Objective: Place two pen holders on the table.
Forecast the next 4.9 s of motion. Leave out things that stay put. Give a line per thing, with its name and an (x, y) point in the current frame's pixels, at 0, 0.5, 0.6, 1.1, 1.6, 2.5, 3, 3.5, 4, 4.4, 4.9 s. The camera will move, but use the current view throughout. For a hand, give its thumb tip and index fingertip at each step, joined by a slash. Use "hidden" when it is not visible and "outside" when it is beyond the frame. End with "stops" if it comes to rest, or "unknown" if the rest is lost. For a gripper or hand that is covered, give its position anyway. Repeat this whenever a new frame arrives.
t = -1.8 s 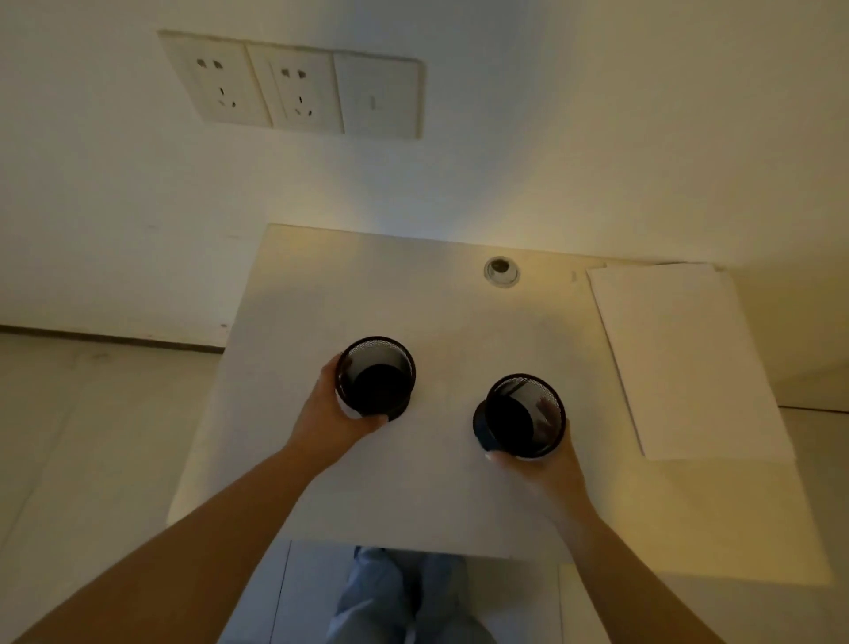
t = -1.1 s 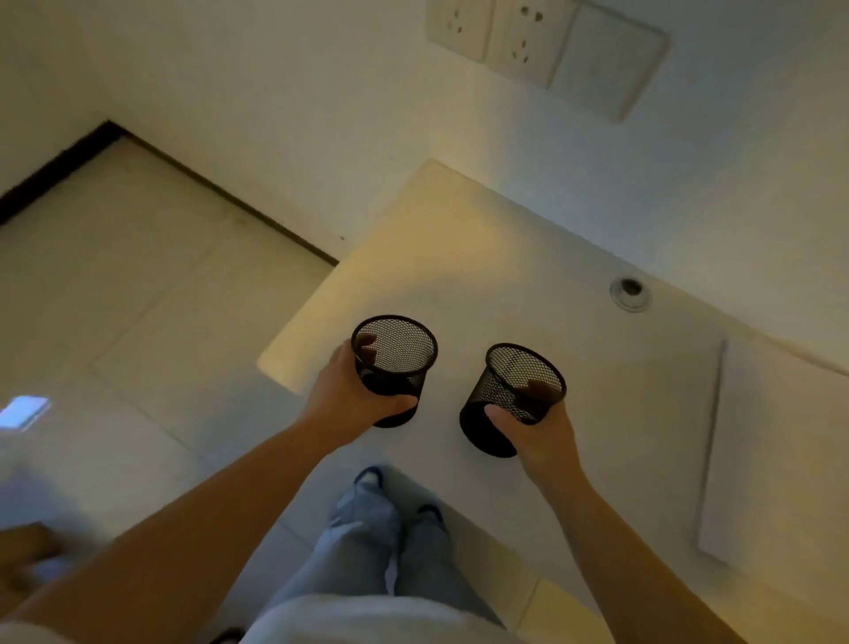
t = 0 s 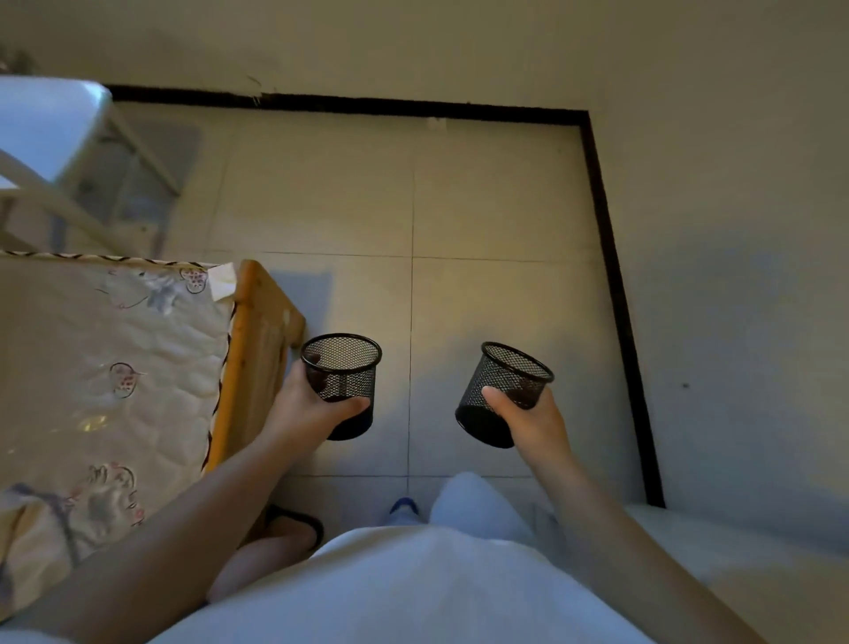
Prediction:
black mesh pen holder: (341, 384) (295, 209) (286, 178) (217, 73) outside outside outside outside outside outside outside
black mesh pen holder: (503, 394) (414, 178) (395, 146) (305, 48) outside outside outside outside outside outside outside
left hand: (367, 400)/(330, 355) (319, 202)/(277, 182) (312, 173)/(270, 154) (230, 59)/(196, 54) outside outside outside outside outside outside outside
right hand: (482, 391)/(503, 377) (391, 171)/(415, 170) (373, 142)/(396, 136) (280, 36)/(304, 42) outside outside outside outside outside outside outside

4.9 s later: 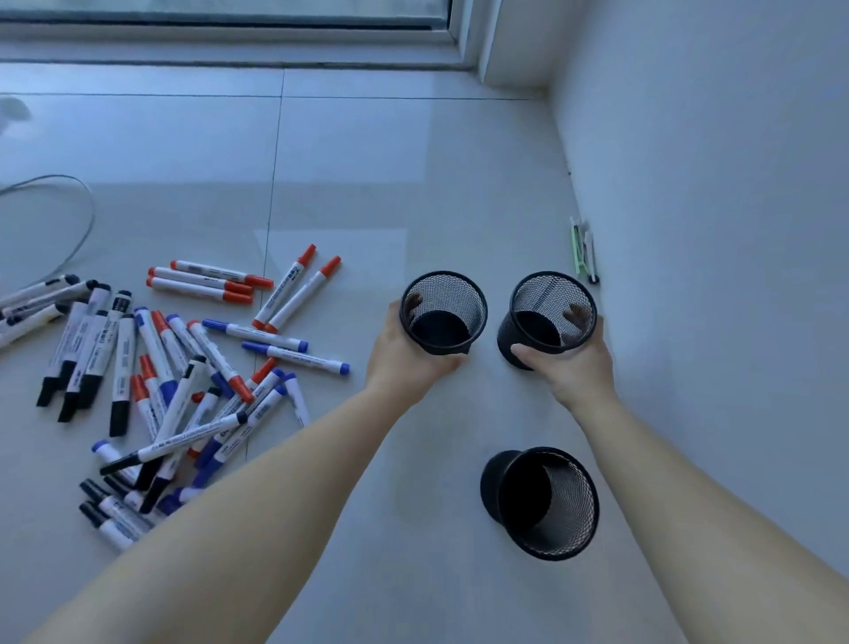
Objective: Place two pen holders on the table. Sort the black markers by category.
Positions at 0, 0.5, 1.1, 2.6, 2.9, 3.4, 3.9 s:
bunch of black-capped markers: (90, 356) (90, 356) (90, 356) (112, 342) (116, 342) (106, 389) outside
left hand: (463, 355)/(420, 304) (416, 385)/(385, 351) (69, 490)/(79, 469) outside outside outside outside
right hand: (510, 346)/(561, 312) (592, 369)/(618, 314) (269, 465)/(267, 444) (79, 326)/(132, 293) (87, 329)/(137, 300) (83, 385)/(119, 339) outside

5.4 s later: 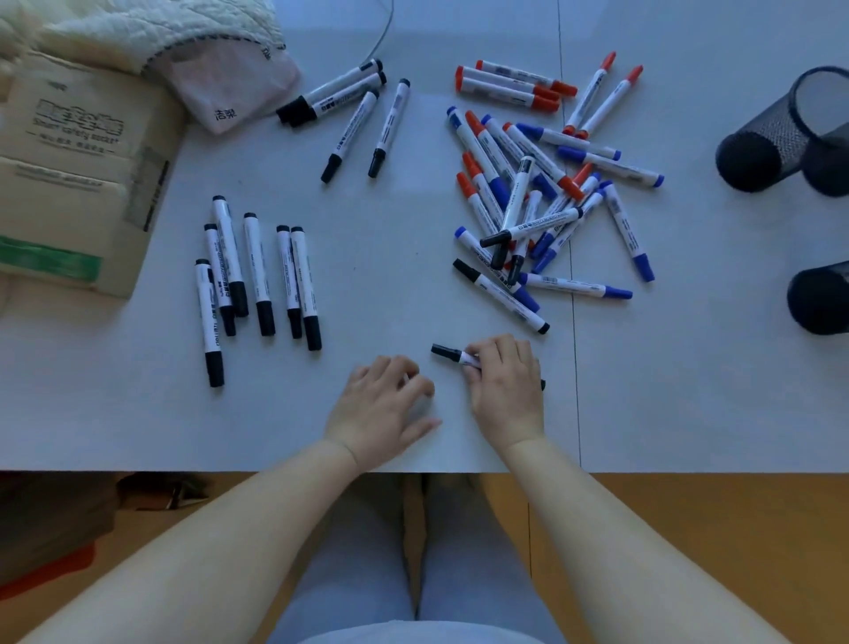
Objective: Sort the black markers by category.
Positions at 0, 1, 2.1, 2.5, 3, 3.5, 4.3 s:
bunch of black-capped markers: (345, 109) (345, 109) (342, 107) (346, 107) (345, 106) (321, 105) (182, 232)
bunch of black-capped markers: (521, 223) (524, 222) (447, 209) (371, 207) (362, 182) (373, 147) (320, 283)
left hand: (435, 421)/(422, 396) (456, 263)/(440, 272) (341, 129)/(314, 102) (350, 103)/(322, 82) (345, 109)/(321, 96) (317, 121)/(299, 124) (185, 240)/(173, 253)
right hand: (468, 367)/(474, 356) (541, 224)/(534, 214) (456, 209)/(441, 186) (382, 178)/(367, 183) (381, 158)/(364, 161) (392, 134)/(387, 131) (324, 287)/(326, 285)

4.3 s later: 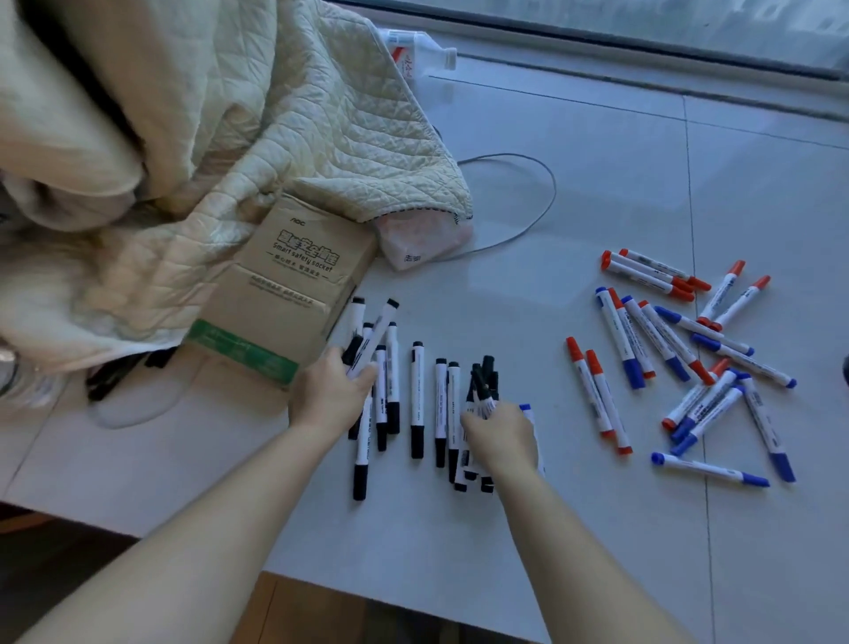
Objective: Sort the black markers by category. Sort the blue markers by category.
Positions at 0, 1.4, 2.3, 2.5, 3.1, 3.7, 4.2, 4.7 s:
bunch of black-capped markers: (385, 405) (361, 401) (372, 392) stops
bunch of black-capped markers: (447, 414) (421, 403) (422, 392) stops
bunch of black-capped markers: (361, 348) (335, 395) (334, 402) stops
bunch of black-capped markers: (480, 422) (454, 407) (465, 406) stops
bunch of blue-capped markers: (637, 337) (637, 337) (637, 337) (637, 337) (563, 466) (591, 318) (587, 314) (622, 310)
bunch of blue-capped markers: (719, 422) (719, 422) (719, 422) (719, 422) (677, 463) (718, 437) (715, 412) (677, 406)
left hand: (370, 359)/(349, 364) (367, 403)/(340, 362) (407, 411)/(407, 383) (473, 439)/(495, 419) (562, 456)/(561, 444) (629, 337)/(601, 331) (615, 316)/(600, 333) (664, 325)/(636, 310)
right hand: (475, 422)/(488, 428) (463, 389)/(492, 360) (487, 430)/(492, 395) (547, 457)/(545, 425) (715, 473)/(707, 465) (768, 466)/(785, 448) (760, 428)/(768, 432) (708, 389)/(734, 415)

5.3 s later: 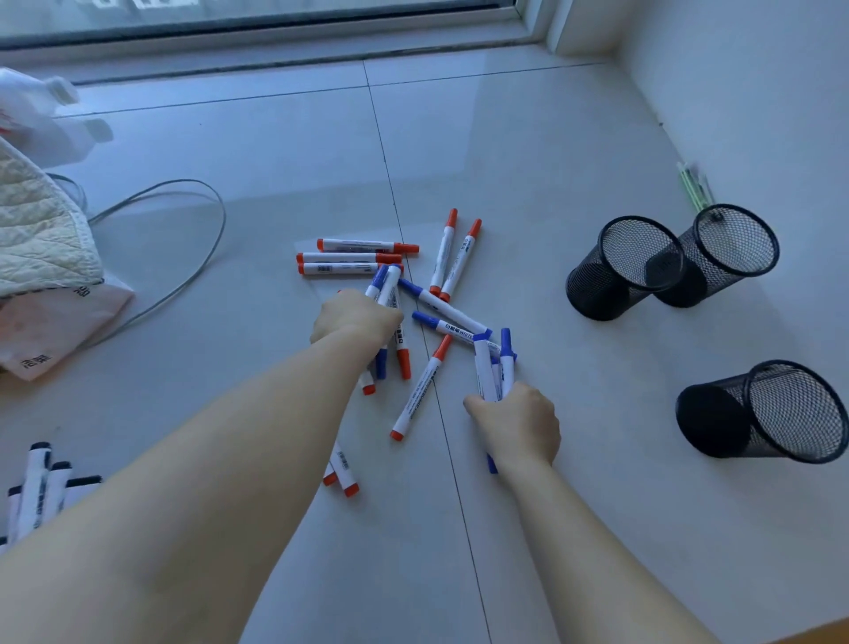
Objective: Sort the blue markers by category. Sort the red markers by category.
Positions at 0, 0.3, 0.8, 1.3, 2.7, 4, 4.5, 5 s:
bunch of blue-capped markers: (379, 308) (393, 273) (442, 293) (475, 277) (288, 475) (282, 523) (284, 533) (284, 533)
bunch of blue-capped markers: (494, 385) (512, 352) (482, 335) (520, 359) (354, 457) (351, 501) (363, 514) (363, 514)
bunch of red-capped markers: (340, 467) (340, 467) (340, 467) (340, 467) (340, 467) (340, 467) (340, 467) (388, 383)
bunch of red-capped markers: (452, 255) (452, 255) (452, 255) (452, 255) (452, 255) (452, 255) (452, 255) (445, 335)
left hand: (390, 313)/(369, 317) (396, 278)/(382, 289) (453, 301)/(445, 288) (477, 299)/(468, 284) (305, 502)/(267, 449) (275, 488)/(239, 449) (304, 393)/(306, 357) (403, 408)/(406, 367)
right hand: (479, 399)/(494, 407) (503, 378)/(509, 378) (485, 335)/(476, 323) (528, 379)/(537, 371) (341, 480)/(351, 467) (325, 503)/(349, 447) (430, 407)/(434, 368) (432, 323)/(442, 310)

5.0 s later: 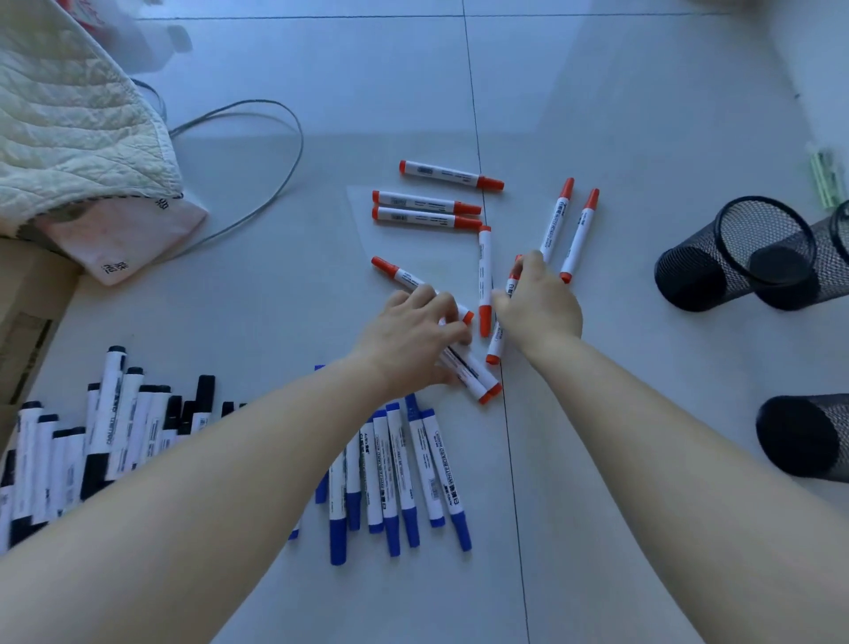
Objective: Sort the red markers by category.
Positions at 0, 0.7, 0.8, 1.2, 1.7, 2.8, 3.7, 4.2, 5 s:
bunch of red-capped markers: (448, 343) (430, 296) (435, 290) (427, 260) (375, 215) (459, 196) (553, 441) (586, 485) (597, 505)
bunch of red-capped markers: (511, 303) (507, 277) (518, 263) (590, 226) (555, 210) (482, 235) (563, 439) (576, 453) (586, 451)
bunch of red-capped markers: (432, 200) (432, 200) (432, 200) (432, 200) (432, 200) (468, 230) (552, 445) (576, 472) (583, 474)
left hand: (465, 370)/(471, 328) (442, 328)/(431, 268) (451, 321)/(434, 264) (439, 272)/(415, 263) (389, 218)/(386, 240) (454, 209)/(441, 225) (548, 405)/(523, 429) (555, 464)/(520, 472) (541, 461)/(495, 417)
right hand: (505, 288)/(517, 276) (501, 273)/(513, 271) (511, 266)/(520, 264) (561, 203)/(605, 200) (544, 204)/(556, 209) (471, 218)/(483, 226) (564, 444)/(565, 455) (592, 468)/(610, 462) (606, 460)/(642, 414)

